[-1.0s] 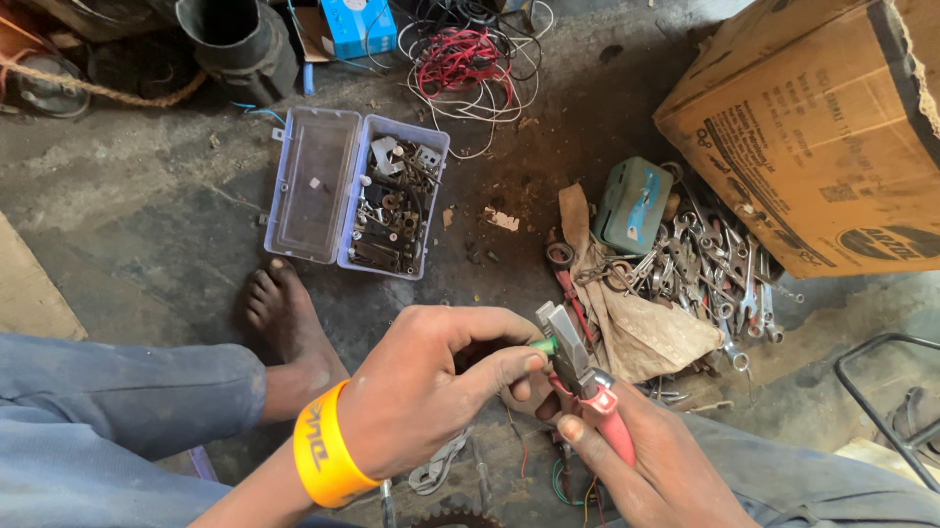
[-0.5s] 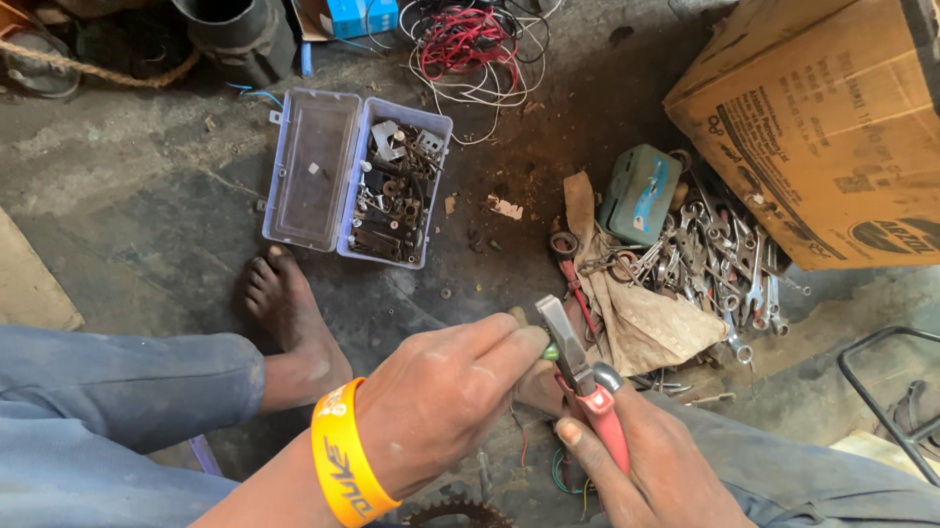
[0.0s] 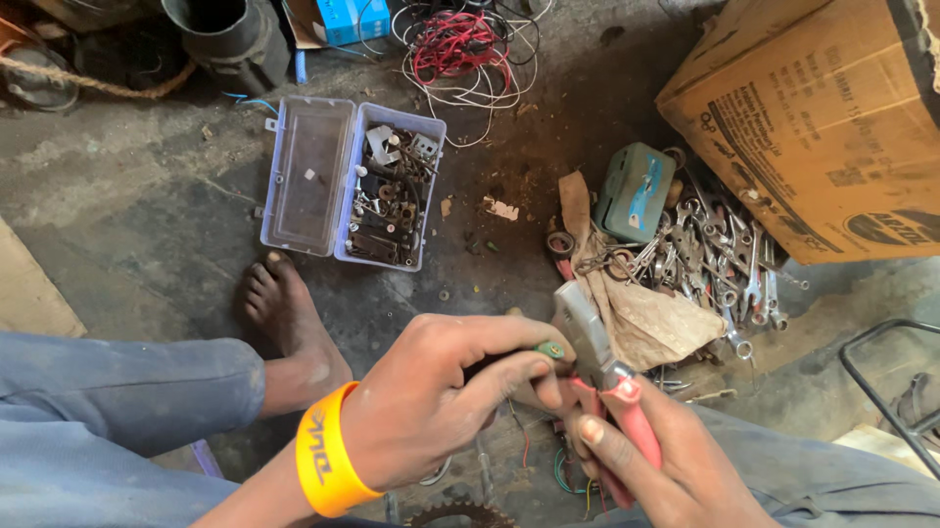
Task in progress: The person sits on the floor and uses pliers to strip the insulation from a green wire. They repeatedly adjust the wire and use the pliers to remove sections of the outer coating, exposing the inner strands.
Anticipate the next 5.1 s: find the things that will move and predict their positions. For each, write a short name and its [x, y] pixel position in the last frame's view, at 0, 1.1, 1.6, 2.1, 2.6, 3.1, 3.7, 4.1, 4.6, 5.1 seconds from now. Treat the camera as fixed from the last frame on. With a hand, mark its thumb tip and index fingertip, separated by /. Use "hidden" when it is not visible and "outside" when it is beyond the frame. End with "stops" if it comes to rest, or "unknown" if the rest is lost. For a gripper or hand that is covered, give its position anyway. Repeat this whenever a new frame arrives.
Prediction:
red-handled pliers: [608, 378] [590, 383] [582, 386] [582, 375] [573, 379] [569, 380] [564, 383] [569, 380] [564, 384] [557, 383]
green insulated wire: [546, 351] [509, 335] [512, 324] [515, 316] [534, 338] [533, 338] [526, 339] [528, 337] [525, 333] [517, 335]
left hand: [540, 365]/[555, 357] [511, 344]/[504, 370] [509, 315]/[528, 328] [510, 321]/[518, 311] [525, 343]/[524, 342] [522, 342]/[521, 343] [516, 345]/[516, 344] stops
right hand: [584, 426]/[571, 396] [580, 430]/[559, 385] [606, 438]/[546, 404] [582, 425]/[549, 382] [568, 424]/[562, 387] [559, 428]/[544, 396] [555, 430]/[554, 342] [560, 430]/[549, 390] [557, 428]/[545, 373] [548, 433]/[540, 375]

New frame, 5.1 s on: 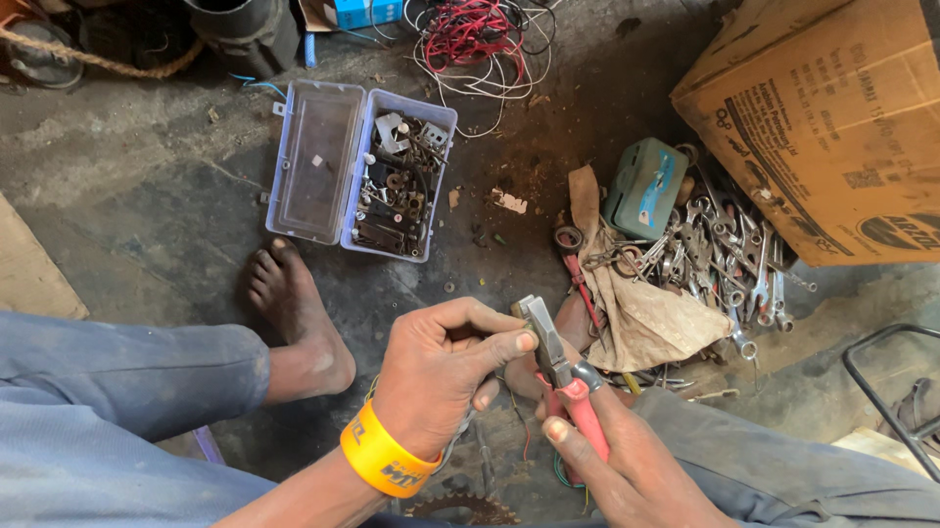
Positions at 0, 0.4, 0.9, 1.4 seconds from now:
right hand: [554, 428]/[547, 370] [548, 430]/[546, 387] [560, 418]/[554, 389] [565, 422]/[548, 384]

